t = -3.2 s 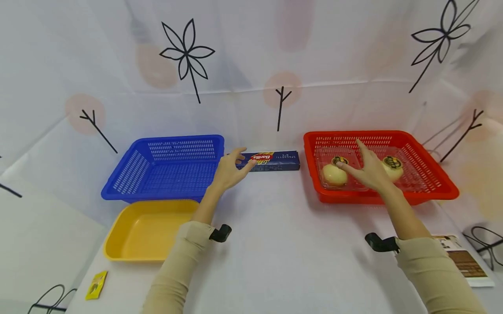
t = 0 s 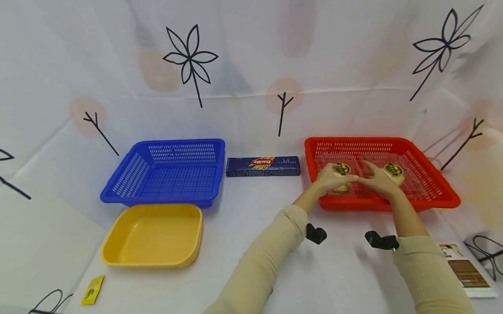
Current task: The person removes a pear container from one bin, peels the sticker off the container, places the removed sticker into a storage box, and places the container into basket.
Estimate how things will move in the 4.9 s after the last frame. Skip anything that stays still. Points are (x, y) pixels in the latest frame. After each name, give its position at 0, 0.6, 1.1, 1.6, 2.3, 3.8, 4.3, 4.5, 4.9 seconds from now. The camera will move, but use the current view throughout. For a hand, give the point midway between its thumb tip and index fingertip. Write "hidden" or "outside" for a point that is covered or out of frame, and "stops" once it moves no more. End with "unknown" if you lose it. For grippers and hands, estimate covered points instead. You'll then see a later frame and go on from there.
clear plastic pear container: (340, 172) (342, 171) (345, 166) (352, 163) (350, 161) (292, 183) (279, 200) (276, 205) (274, 213)
round black and yellow sticker: (342, 168) (344, 168) (349, 159) (353, 153) (350, 151) (290, 178) (276, 192) (275, 198) (272, 204)
left hand: (355, 172) (355, 174) (356, 169) (353, 167) (345, 165) (280, 197) (268, 211) (266, 217) (263, 224)
right hand: (366, 167) (365, 169) (374, 163) (381, 159) (381, 160) (318, 194) (305, 208) (303, 212) (300, 218)

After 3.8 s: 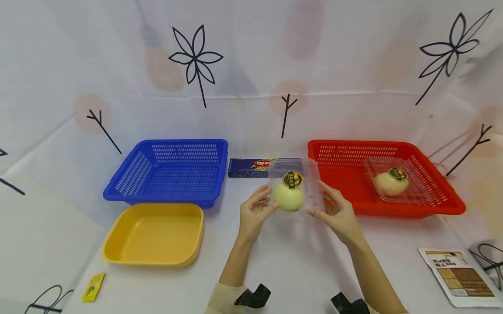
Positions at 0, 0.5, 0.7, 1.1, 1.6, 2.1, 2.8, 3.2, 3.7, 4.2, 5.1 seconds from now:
clear plastic pear container: (295, 185) (281, 201) (278, 207) (275, 215) (273, 219) stops
round black and yellow sticker: (292, 180) (279, 194) (277, 200) (274, 206) (272, 211) stops
left hand: (282, 199) (269, 213) (267, 219) (264, 226) (264, 230) (265, 230) (268, 222) (276, 207) stops
right hand: (321, 196) (308, 210) (305, 215) (302, 221) (299, 225) (298, 225) (295, 214) stops

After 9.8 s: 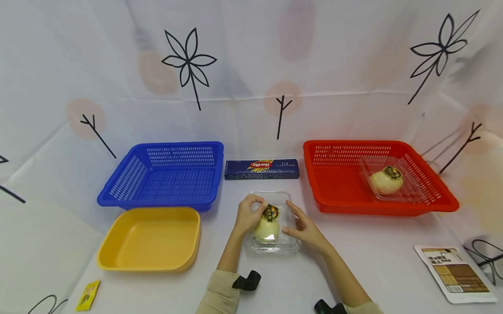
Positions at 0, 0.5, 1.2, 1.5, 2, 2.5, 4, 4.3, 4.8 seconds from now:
round black and yellow sticker: (270, 213) (270, 213) (269, 213) (269, 212) (267, 212) (267, 212) (251, 219) (233, 222) (186, 222)
left hand: (274, 206) (272, 205) (271, 206) (270, 206) (269, 205) (268, 204) (252, 214) (232, 217) (184, 220)

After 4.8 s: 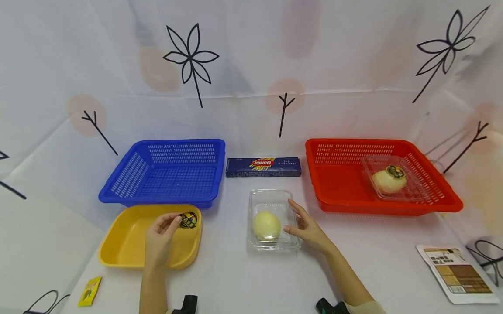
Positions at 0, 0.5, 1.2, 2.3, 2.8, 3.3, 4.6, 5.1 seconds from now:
round black and yellow sticker: (187, 220) (164, 221) (162, 227) (161, 225) (164, 227) (162, 226) (159, 227) (158, 227)
left hand: (185, 218) (163, 221) (162, 226) (163, 228) (164, 231) (166, 233) (163, 227) (154, 219)

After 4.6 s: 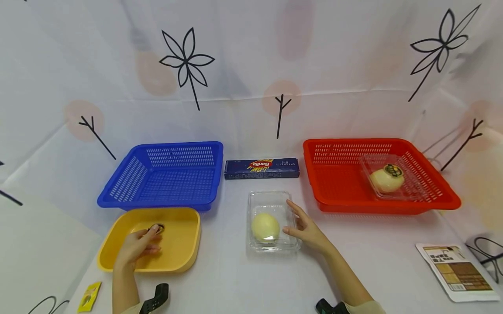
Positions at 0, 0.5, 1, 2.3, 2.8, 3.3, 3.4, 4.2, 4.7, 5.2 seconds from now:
clear plastic pear container: (273, 222) (273, 222) (273, 222) (273, 222) (272, 222) (272, 221) (272, 222) (257, 209) (245, 190) (222, 174)
left hand: (162, 231) (153, 222) (161, 216) (263, 215) (265, 217) (260, 222) (260, 223) (245, 217) (228, 201) (209, 184)
right hand: (292, 216) (292, 216) (292, 216) (292, 216) (294, 216) (296, 222) (296, 224) (285, 220) (272, 202) (250, 187)

